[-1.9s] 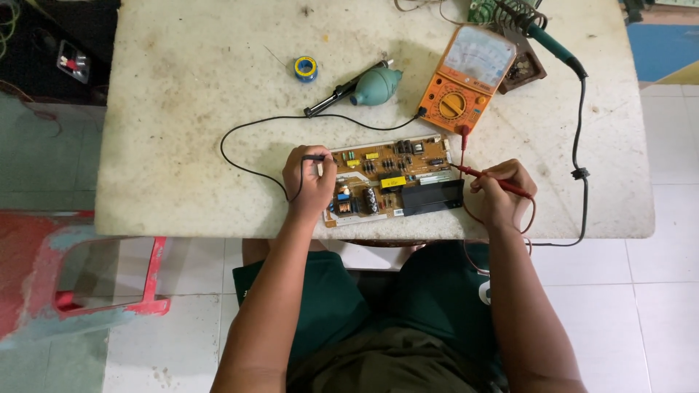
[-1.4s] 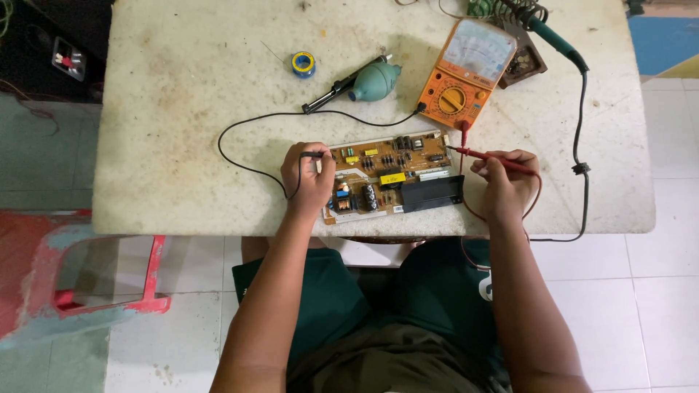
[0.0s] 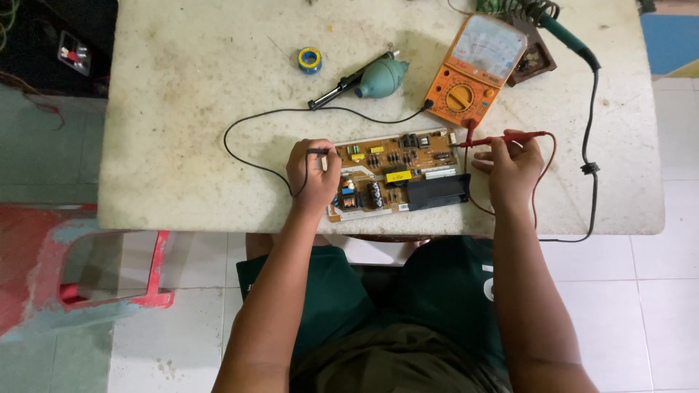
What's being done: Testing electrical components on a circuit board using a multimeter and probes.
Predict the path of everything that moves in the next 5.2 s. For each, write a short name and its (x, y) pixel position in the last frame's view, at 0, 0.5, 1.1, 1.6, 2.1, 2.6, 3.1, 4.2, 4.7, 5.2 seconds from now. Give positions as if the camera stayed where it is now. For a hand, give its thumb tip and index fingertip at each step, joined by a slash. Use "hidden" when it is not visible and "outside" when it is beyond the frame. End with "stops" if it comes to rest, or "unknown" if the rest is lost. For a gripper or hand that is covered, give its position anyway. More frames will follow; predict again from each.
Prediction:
right hand: (496, 141)/(506, 134) (505, 142)/(518, 131) (501, 139)/(519, 126) (502, 141)/(516, 129) (502, 141)/(512, 134) stops

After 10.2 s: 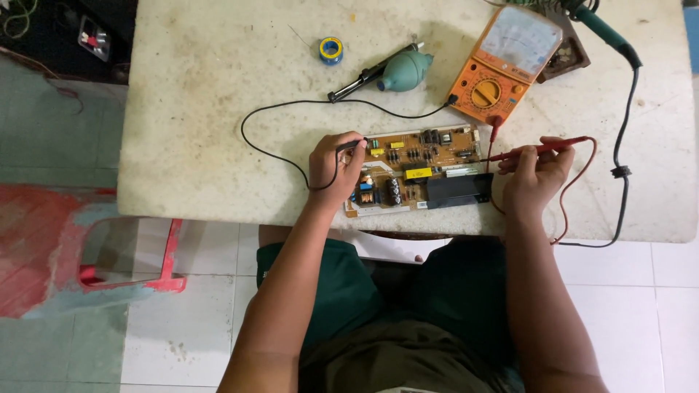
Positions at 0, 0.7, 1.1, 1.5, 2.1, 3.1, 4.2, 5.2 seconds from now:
black multimeter probe: (348, 145) (349, 145) (343, 143) (346, 144) (346, 143) (347, 141) (370, 159) (374, 169)
red multimeter probe: (535, 148) (535, 147) (534, 147) (533, 147) (533, 148) (493, 181) stops
left hand: (365, 141)/(365, 140) (363, 142)/(365, 140) (358, 144)/(357, 141) (362, 143)/(362, 140) (362, 143)/(363, 141) (365, 139)/(366, 144) (383, 158)/(382, 156) (386, 163)/(386, 161)
right hand: (532, 150)/(547, 143) (530, 148)/(540, 142) (531, 148)/(540, 142) (531, 148)/(540, 142) (531, 149)/(540, 142) (477, 173)/(490, 181) (479, 170)/(488, 175) (478, 168)/(488, 174)

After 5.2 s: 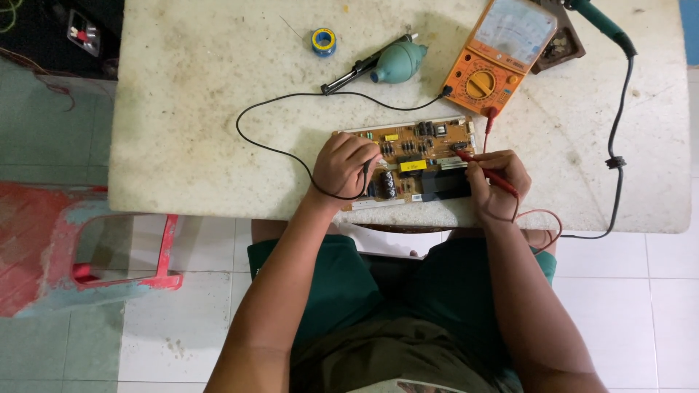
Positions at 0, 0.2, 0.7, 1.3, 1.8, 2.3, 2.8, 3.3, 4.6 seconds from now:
red multimeter probe: (485, 170) (485, 171) (486, 170) (482, 172) (494, 169) (454, 161) (453, 159) (453, 159) (474, 169)
right hand: (473, 161)/(483, 167) (473, 161)/(482, 167) (473, 161)/(483, 167) (472, 163)/(478, 169) (486, 166)/(489, 166) (450, 162)/(454, 162) (449, 160)/(452, 160) (449, 159)/(451, 160) (468, 165)/(477, 172)

